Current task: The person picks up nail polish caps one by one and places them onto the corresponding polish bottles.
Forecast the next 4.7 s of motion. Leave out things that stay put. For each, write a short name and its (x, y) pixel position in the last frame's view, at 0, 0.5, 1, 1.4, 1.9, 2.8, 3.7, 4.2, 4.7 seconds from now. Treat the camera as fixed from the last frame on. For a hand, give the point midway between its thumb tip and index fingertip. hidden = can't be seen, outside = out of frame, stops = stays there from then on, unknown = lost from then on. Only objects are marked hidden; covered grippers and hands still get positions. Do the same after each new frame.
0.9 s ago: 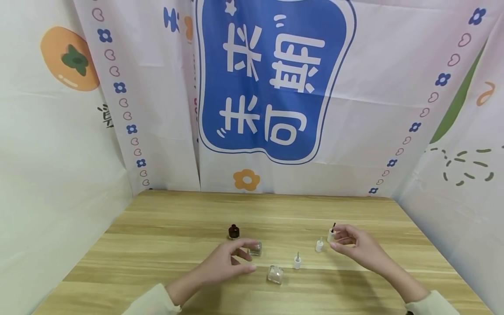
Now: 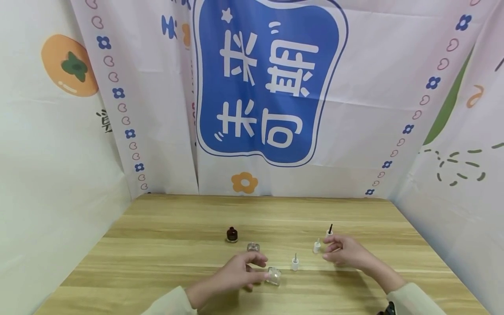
clear glass nail polish bottle: (273, 277) (273, 276) (273, 276) (274, 277) (274, 276) (272, 271) (269, 258) (266, 258) (265, 259)
white cap with clear brush: (317, 248) (317, 248) (317, 248) (317, 248) (317, 248) (317, 245) (315, 239) (306, 241) (298, 243)
left hand: (261, 267) (266, 270) (268, 274) (267, 275) (267, 276) (265, 269) (262, 257) stops
right hand: (316, 250) (311, 248) (309, 248) (309, 248) (309, 249) (308, 247) (304, 241) (296, 244) (288, 246)

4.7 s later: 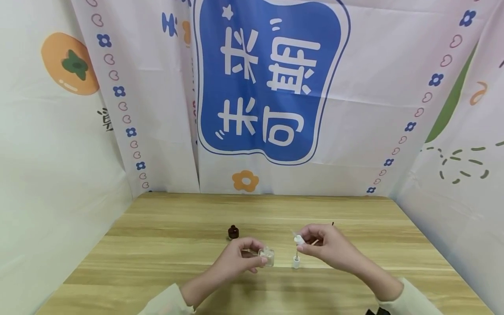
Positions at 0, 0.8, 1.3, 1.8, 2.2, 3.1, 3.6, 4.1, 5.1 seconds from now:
white cap with clear brush: (300, 242) (293, 245) (290, 248) (287, 250) (285, 250) (280, 251) (277, 252) (275, 252) (274, 249)
right hand: (290, 245) (280, 248) (278, 253) (276, 254) (274, 254) (270, 255) (267, 257) (264, 257) (264, 250)

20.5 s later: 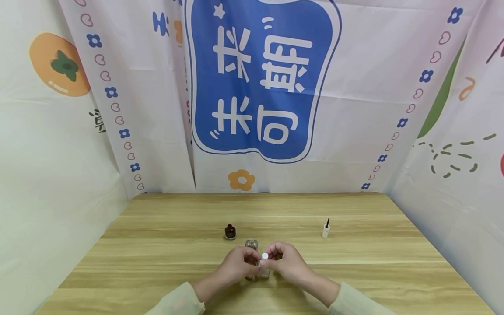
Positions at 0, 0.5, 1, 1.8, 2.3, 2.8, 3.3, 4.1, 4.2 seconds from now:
left hand: (257, 267) (256, 268) (255, 268) (252, 260) (244, 247) (238, 239) (241, 241) (245, 244) (245, 245)
right hand: (255, 258) (254, 259) (254, 260) (261, 249) (278, 238) (290, 236) (291, 244) (286, 260) (286, 261)

